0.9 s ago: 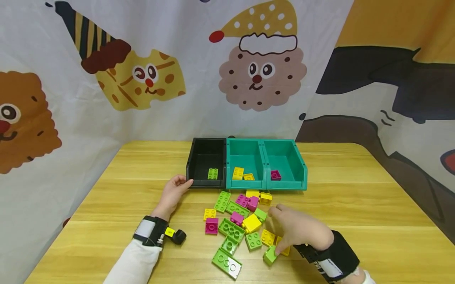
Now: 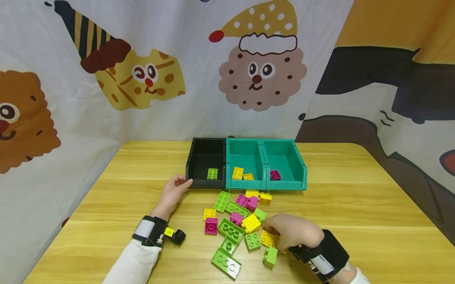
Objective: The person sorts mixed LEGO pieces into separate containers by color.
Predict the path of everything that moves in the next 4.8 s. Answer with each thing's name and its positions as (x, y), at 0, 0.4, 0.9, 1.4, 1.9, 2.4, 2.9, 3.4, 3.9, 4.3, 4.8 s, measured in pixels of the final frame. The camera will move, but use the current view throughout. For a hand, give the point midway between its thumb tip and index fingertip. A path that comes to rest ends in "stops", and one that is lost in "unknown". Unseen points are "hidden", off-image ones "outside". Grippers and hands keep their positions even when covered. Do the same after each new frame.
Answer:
small yellow brick: (279, 244) (278, 232) (278, 212) (277, 213) (274, 209) (264, 188) (252, 170) (248, 172) (245, 172) (245, 175) (247, 177)
right hand: (279, 246) (277, 240) (275, 215) (273, 215) (272, 212) (262, 191) (251, 171) (247, 173) (243, 175) (243, 178) (248, 169)

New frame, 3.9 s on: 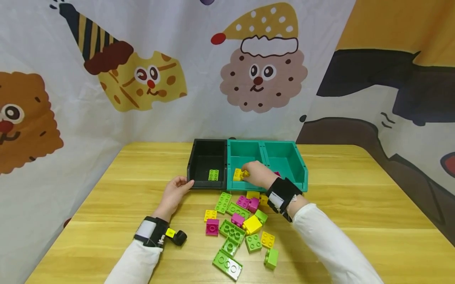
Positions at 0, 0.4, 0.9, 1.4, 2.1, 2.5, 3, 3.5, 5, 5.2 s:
right hand: (244, 176) (244, 179) (249, 170) (256, 181) (264, 193) (270, 195) (262, 208) (261, 217) (261, 218) (261, 214)

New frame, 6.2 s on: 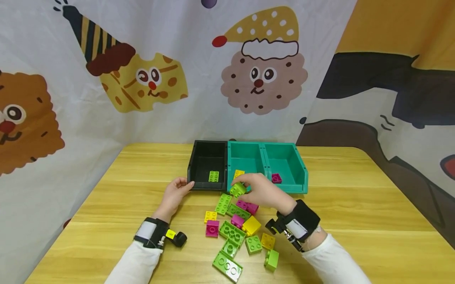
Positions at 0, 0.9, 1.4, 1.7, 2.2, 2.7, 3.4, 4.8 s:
small green brick: (238, 189) (212, 181) (202, 178) stops
right hand: (236, 194) (210, 179) (200, 180) (201, 176) (203, 177) (203, 177) (198, 188) (256, 191)

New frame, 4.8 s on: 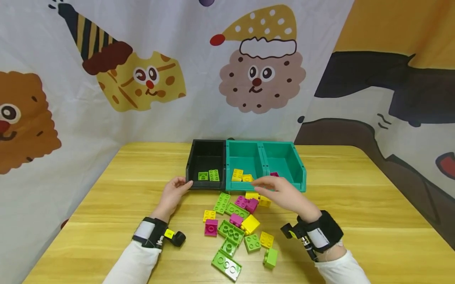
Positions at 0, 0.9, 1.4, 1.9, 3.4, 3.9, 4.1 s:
small yellow brick: (267, 240) (267, 240) (267, 240) (267, 241) (270, 231) (274, 226) (274, 219)
right hand: (256, 188) (266, 232) (264, 251) (261, 241) (270, 238) (274, 230) (273, 222)

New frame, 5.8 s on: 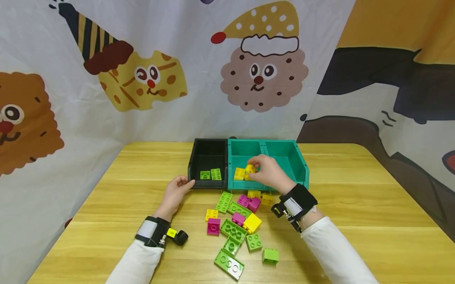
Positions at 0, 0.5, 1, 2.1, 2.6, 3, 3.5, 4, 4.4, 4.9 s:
small yellow brick: (250, 169) (246, 168) (243, 171) stops
right hand: (250, 170) (246, 168) (242, 170) (243, 175) (252, 188) (259, 195) (259, 197) (254, 196) (246, 213) (246, 224)

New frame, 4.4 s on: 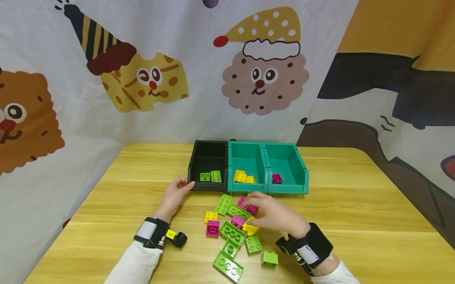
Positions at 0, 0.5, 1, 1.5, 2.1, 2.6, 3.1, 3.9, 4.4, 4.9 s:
large yellow brick: (250, 227) (250, 226) (251, 226) (251, 226) (252, 224) (253, 223) (253, 219) (252, 178) (245, 168) (242, 170)
right hand: (246, 215) (246, 226) (247, 230) (248, 233) (250, 228) (251, 226) (252, 222) (251, 179) (245, 168) (245, 169)

